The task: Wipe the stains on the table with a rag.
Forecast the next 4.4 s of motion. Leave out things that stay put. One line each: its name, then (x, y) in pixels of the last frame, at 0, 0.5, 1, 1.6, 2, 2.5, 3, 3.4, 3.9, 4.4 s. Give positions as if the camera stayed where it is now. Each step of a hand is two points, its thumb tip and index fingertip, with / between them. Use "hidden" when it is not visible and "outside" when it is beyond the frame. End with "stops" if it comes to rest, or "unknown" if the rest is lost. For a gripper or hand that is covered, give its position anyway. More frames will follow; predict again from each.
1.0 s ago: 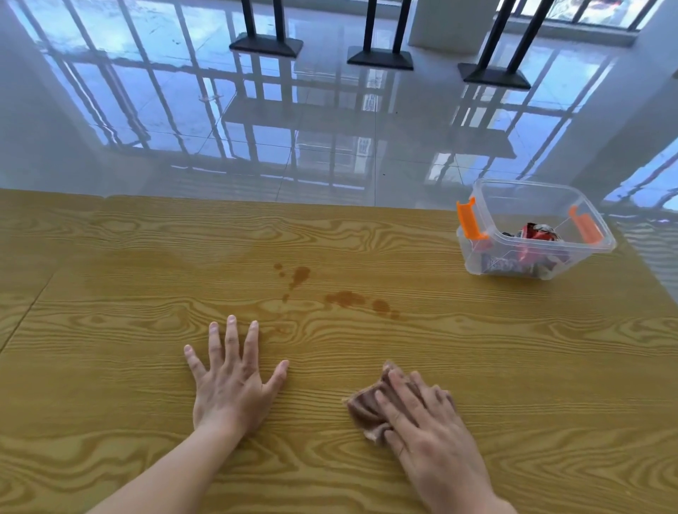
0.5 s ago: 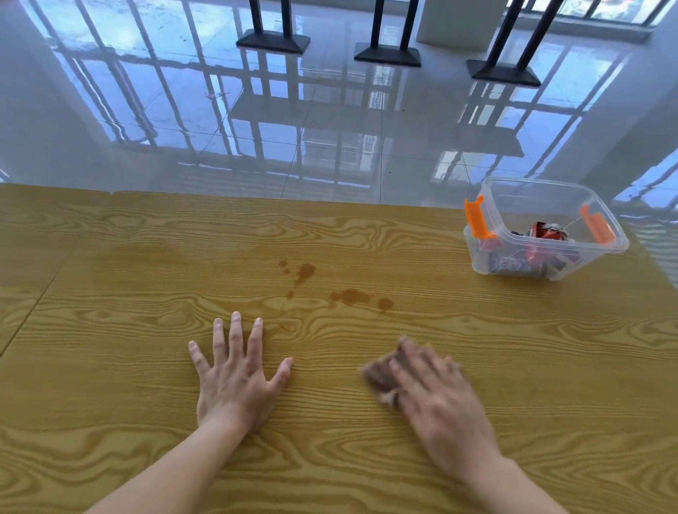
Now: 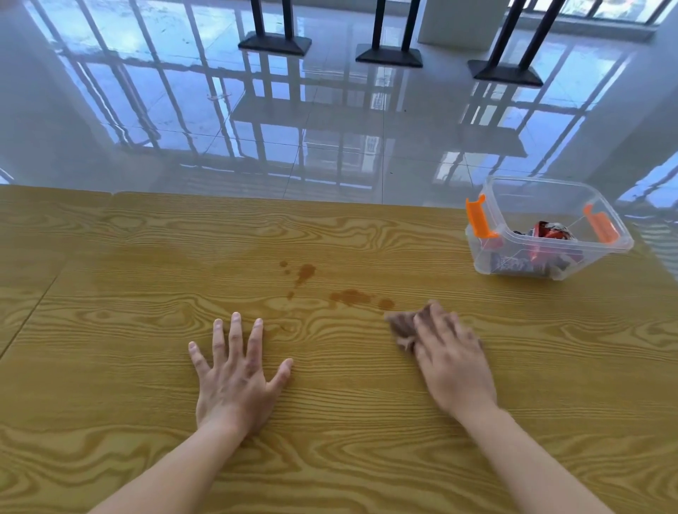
crumpled brown rag: (417, 327) (421, 308) (391, 289) (332, 353) (317, 325) (260, 355) (296, 323) (295, 325) (314, 304) (307, 284)
left hand: (288, 358)/(256, 320) (287, 358)/(255, 319) (287, 359)/(255, 319) (274, 355)/(256, 318) (273, 357)/(256, 320) (214, 343)/(202, 305) (212, 341)/(203, 304) (211, 341)/(202, 303) (213, 342)/(204, 306) (213, 345)/(205, 309)
right hand: (421, 343)/(420, 313) (416, 315)/(422, 291) (379, 296)/(385, 274) (334, 377)/(325, 345) (314, 343)/(311, 314) (259, 377)/(255, 343) (299, 345)/(301, 315) (303, 343)/(299, 315) (317, 319)/(320, 295) (309, 297)/(311, 274)

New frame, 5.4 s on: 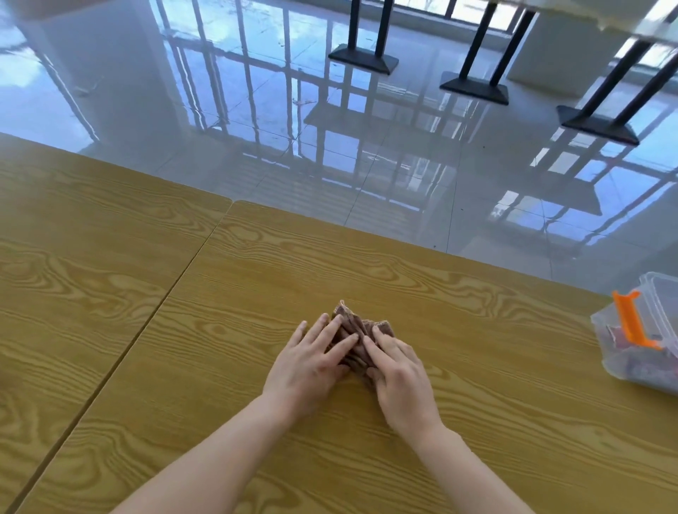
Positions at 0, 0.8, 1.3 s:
crumpled brown rag: (358, 339) (258, 282) (249, 268)
left hand: (345, 362)/(356, 328) (246, 303)/(247, 282) (235, 285)/(238, 265)
right hand: (375, 371)/(367, 335) (279, 299)/(265, 272) (266, 281)/(256, 255)

